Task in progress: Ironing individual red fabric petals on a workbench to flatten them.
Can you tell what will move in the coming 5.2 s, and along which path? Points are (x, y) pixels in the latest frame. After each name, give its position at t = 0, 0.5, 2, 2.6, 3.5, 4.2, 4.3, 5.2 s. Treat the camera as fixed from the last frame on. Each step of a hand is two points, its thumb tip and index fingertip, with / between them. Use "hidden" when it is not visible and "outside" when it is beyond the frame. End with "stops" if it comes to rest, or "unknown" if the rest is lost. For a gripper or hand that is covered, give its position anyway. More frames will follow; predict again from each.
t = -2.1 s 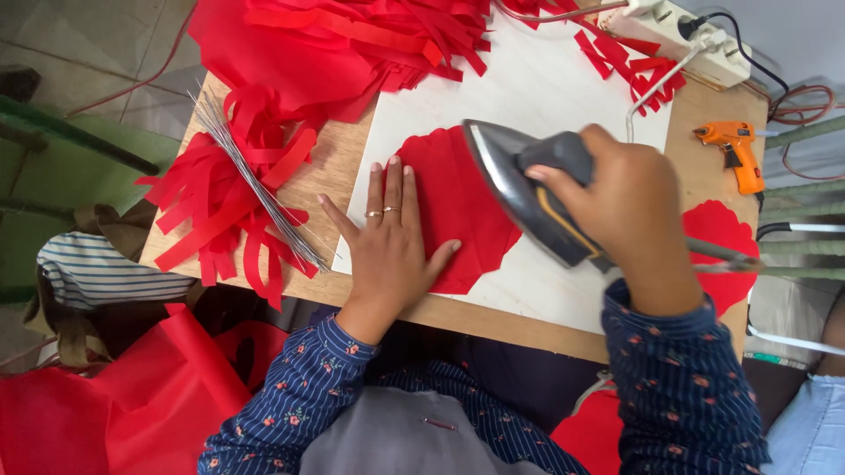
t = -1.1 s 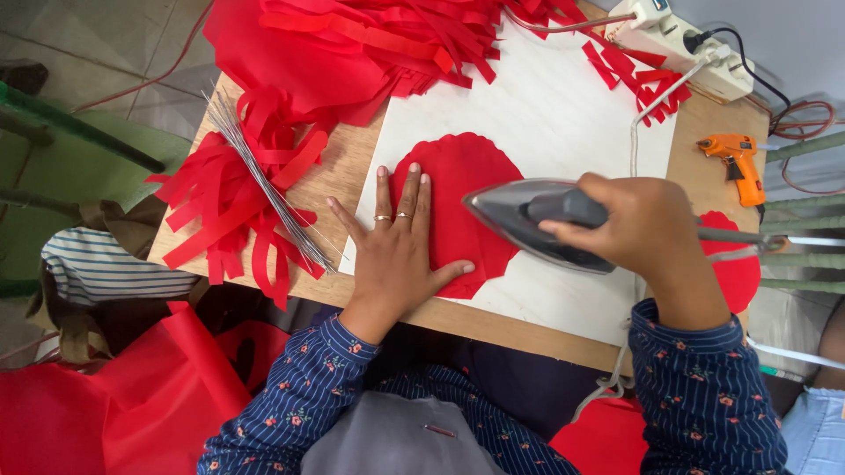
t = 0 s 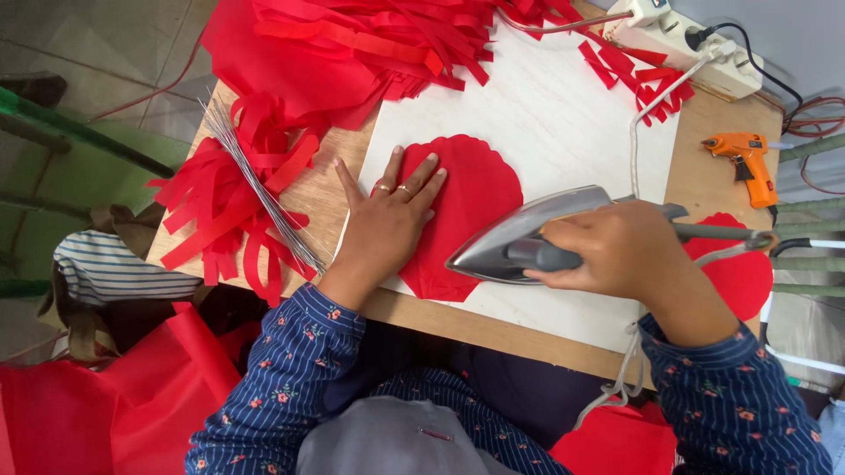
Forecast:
grey clothes iron: (544, 240) (538, 241) (580, 182) (588, 178) (613, 186) stops
red scalloped fabric petal: (456, 215) (456, 215) (454, 193) (451, 198) (451, 197) (496, 248) (475, 229) (459, 212)
left hand: (432, 206)/(444, 169) (428, 209)/(442, 168) (470, 251)/(463, 246) (448, 235)/(452, 222) (419, 192)/(415, 191) (483, 192)/(499, 186) (431, 176)/(438, 171) (394, 209)/(387, 169)
right hand: (535, 268)/(552, 238) (529, 278)/(543, 246) (565, 145)/(614, 144) (580, 145)/(619, 141) (476, 258)/(461, 233) (541, 250)/(539, 201) (522, 235)/(549, 181) (535, 178)/(560, 133)

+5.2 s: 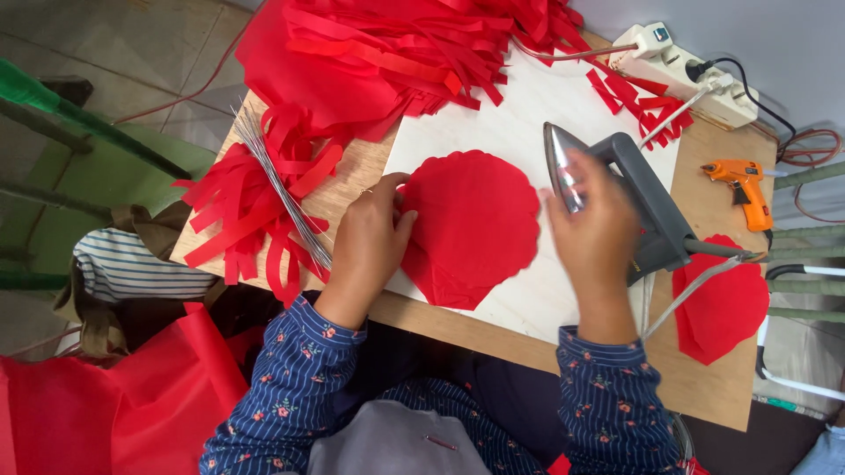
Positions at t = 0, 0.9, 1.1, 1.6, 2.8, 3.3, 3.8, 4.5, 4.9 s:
grey clothes iron: (618, 201) (522, 204) (522, 203) (524, 191) (521, 160) (527, 217) (564, 204) (548, 207) (586, 210)
red scalloped fabric petal: (470, 224) (450, 221) stops
left hand: (410, 219)/(405, 180) (457, 296)/(449, 249) (457, 295)/(448, 246) (455, 295)/(454, 252) (453, 291)/(453, 250) (442, 241)/(409, 188) (452, 246)/(411, 184) (458, 252)/(412, 185) (450, 251)/(434, 187)
right hand: (545, 194)/(570, 153) (507, 209)/(535, 185) (509, 206)/(540, 184) (514, 199)/(549, 173) (506, 160)/(548, 145) (509, 207)/(559, 202) (549, 188)/(598, 192) (533, 181)/(585, 181) (578, 176)/(624, 198)

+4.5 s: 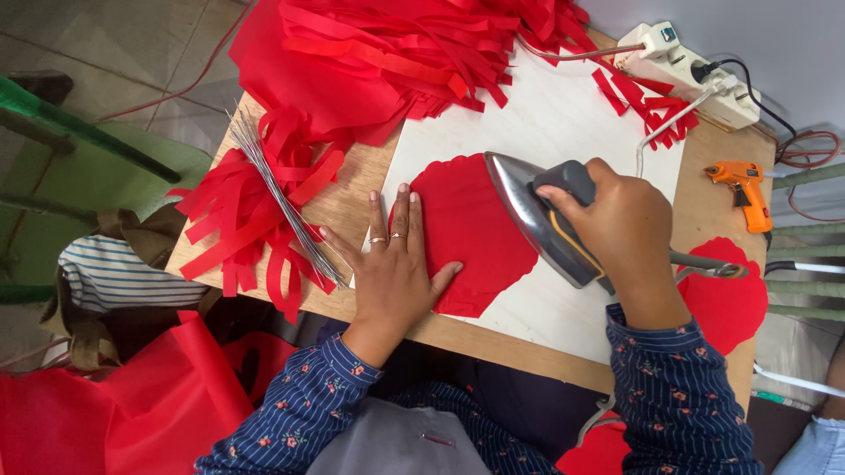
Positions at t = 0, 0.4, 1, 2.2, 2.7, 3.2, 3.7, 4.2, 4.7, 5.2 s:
grey clothes iron: (554, 214) (594, 218) (565, 240) (593, 224) (538, 205) (641, 187) (667, 220) (671, 227) (661, 222) (664, 220)
red scalloped fabric petal: (470, 235) (470, 235) (470, 235) (470, 235) (470, 235) (470, 235) (476, 233) (471, 213) (430, 204) (495, 211)
left hand: (463, 261)/(417, 193) (456, 261)/(441, 196) (463, 260)/(432, 194) (494, 325)/(483, 255) (488, 352)/(479, 274) (442, 229)/(397, 209) (432, 210)/(409, 171) (405, 185)/(399, 181) (381, 184)/(383, 180) (486, 271)/(493, 263)
right hand: (540, 189)/(593, 189) (588, 185)/(634, 207) (553, 237)/(595, 222) (579, 214)/(634, 218) (526, 195)/(564, 181) (647, 163)/(687, 188) (712, 230)/(712, 239) (720, 245)/(712, 247) (705, 242)/(702, 243) (712, 227)/(709, 240)

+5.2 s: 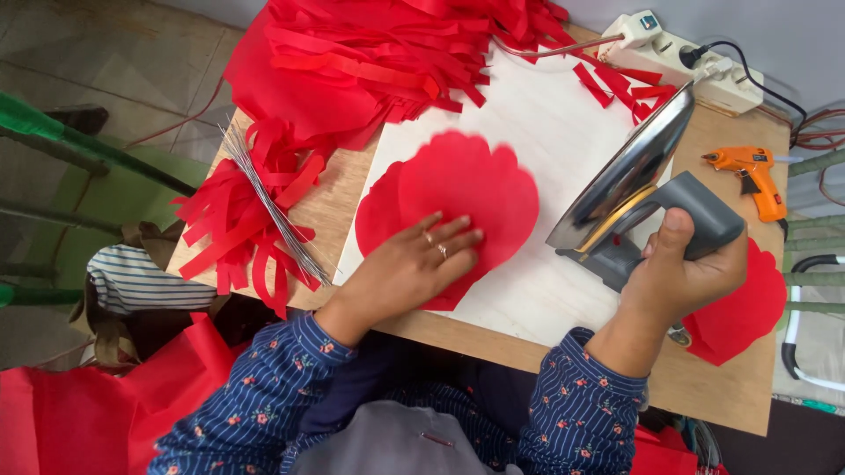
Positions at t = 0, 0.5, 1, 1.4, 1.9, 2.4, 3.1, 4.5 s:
grey clothes iron: (636, 205) (538, 217) (511, 227) (559, 203) (495, 234) (509, 253) (482, 239) (507, 248)
red scalloped fabric petal: (469, 205) (459, 232) stops
left hand: (457, 262)/(464, 255) (430, 312)/(426, 276) (422, 317)/(419, 279) (410, 304)/(409, 270) (426, 202)/(447, 182) (426, 207)/(446, 183) (427, 207)/(444, 181) (424, 207)/(441, 178)
right hand: (681, 207)/(686, 223) (532, 224)/(572, 200) (496, 237)/(523, 212) (554, 204)/(590, 188) (486, 269)/(496, 230) (506, 292)/(510, 252) (476, 287)/(474, 245) (502, 298)/(505, 259)

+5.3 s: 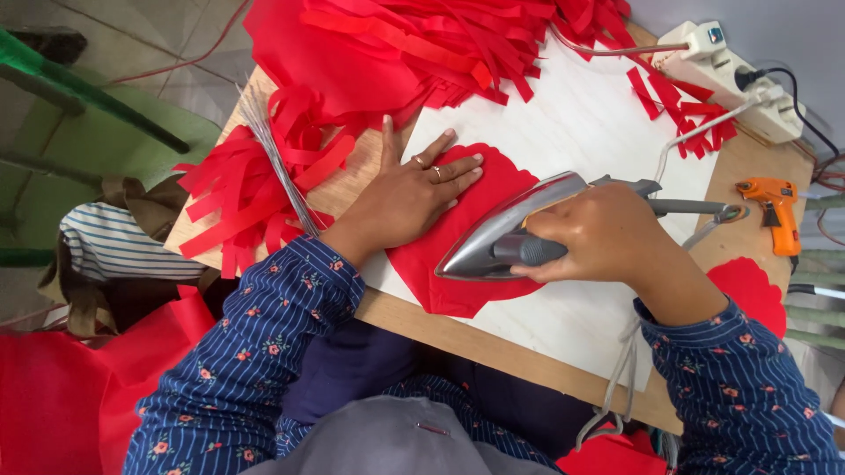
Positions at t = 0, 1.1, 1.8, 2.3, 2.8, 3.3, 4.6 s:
grey clothes iron: (531, 234) (620, 193) (611, 184) (628, 196) stops
red scalloped fabric petal: (473, 232) (473, 232) (473, 232) (473, 232) (745, 303) (772, 310) (745, 329)
left hand: (456, 203)/(479, 175) (455, 245)/(415, 232) (442, 249)/(434, 233) (405, 257)/(407, 225) (399, 270)/(426, 244) (396, 268)/(427, 245) (434, 285)/(447, 266)
right hand: (520, 271)/(539, 234) (618, 170)/(661, 171) (601, 155)/(647, 126) (460, 247)/(436, 243) (840, 322)/outside outside (811, 295)/(837, 262)

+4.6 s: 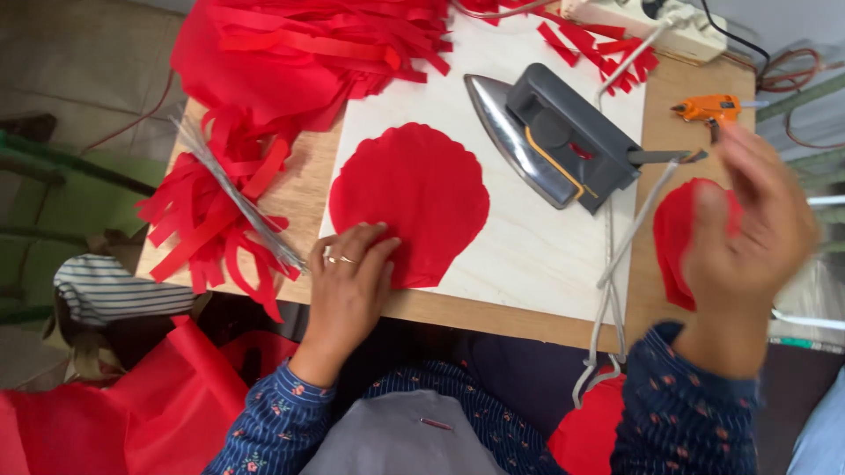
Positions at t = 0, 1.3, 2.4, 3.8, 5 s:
grey clothes iron: (554, 139) (461, 164) (437, 195) (439, 200) (568, 210)
left hand: (387, 260)/(394, 240) (401, 276)/(368, 216) (358, 269)/(346, 256) (338, 188)/(336, 173) (374, 203)/(347, 186)
right hand: (708, 180)/(725, 144) (444, 138)/(467, 106) (464, 212)/(427, 150) (413, 210)/(420, 173) (552, 206)/(578, 180)

